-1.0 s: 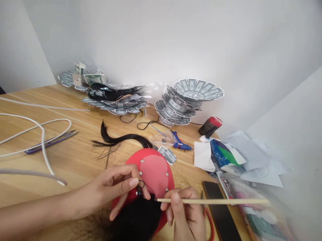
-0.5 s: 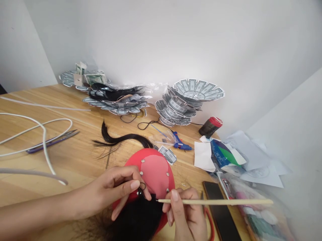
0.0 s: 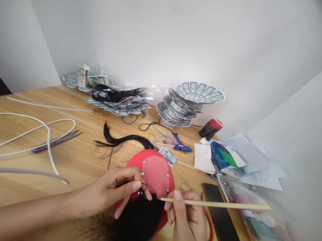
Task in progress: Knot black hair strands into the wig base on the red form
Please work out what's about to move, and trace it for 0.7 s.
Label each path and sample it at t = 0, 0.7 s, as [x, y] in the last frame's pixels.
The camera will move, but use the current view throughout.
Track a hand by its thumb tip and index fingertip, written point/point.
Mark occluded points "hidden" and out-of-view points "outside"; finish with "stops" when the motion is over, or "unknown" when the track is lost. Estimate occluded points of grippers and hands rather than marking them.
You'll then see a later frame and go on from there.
thin black hair strand: [143, 187] [31, 204]
left hand: [144, 186]/[147, 200] [19, 196]/[45, 211]
right hand: [178, 188]/[176, 206] [174, 187]/[170, 201]

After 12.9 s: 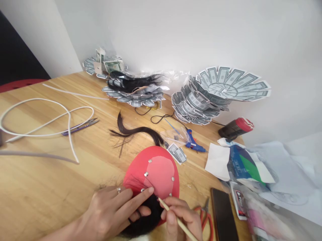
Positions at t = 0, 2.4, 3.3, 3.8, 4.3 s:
long wooden stick: [180, 223] hidden hidden outside [200, 238]
thin black hair strand: [131, 220] [131, 221] [130, 221] [119, 220] [114, 186]
left hand: [143, 204]/[150, 190] [140, 207]/[149, 191] [141, 206]/[149, 191] [132, 198]/[142, 188] [120, 176]/[131, 171]

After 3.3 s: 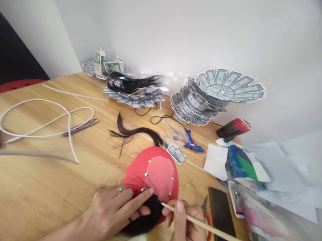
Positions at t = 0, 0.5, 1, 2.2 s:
long wooden stick: hidden [227, 238] [198, 234] hidden
thin black hair strand: [131, 219] [121, 218] [115, 186] [122, 176]
left hand: [142, 204]/[149, 191] [133, 197]/[143, 187] [121, 175]/[132, 170] [128, 173]/[136, 164]

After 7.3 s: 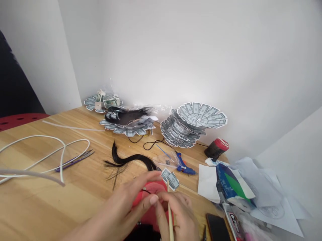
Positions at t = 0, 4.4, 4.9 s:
long wooden stick: [171, 221] hidden outside
left hand: [155, 191]/[160, 173] outside outside

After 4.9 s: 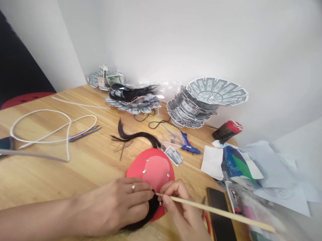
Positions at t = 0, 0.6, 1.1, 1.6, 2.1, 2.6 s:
long wooden stick: [214, 210] [204, 195] [202, 191] [200, 190] [199, 193] [208, 213]
left hand: [143, 205]/[145, 217] [145, 189]/[147, 198] [140, 194]/[141, 198] [137, 195]/[141, 198] [132, 200]/[131, 211] [143, 196]/[142, 209]
right hand: [165, 193]/[163, 199] [168, 189]/[165, 196] [168, 186]/[164, 193] [168, 186]/[165, 192] [171, 186]/[168, 194] [169, 196]/[167, 200]

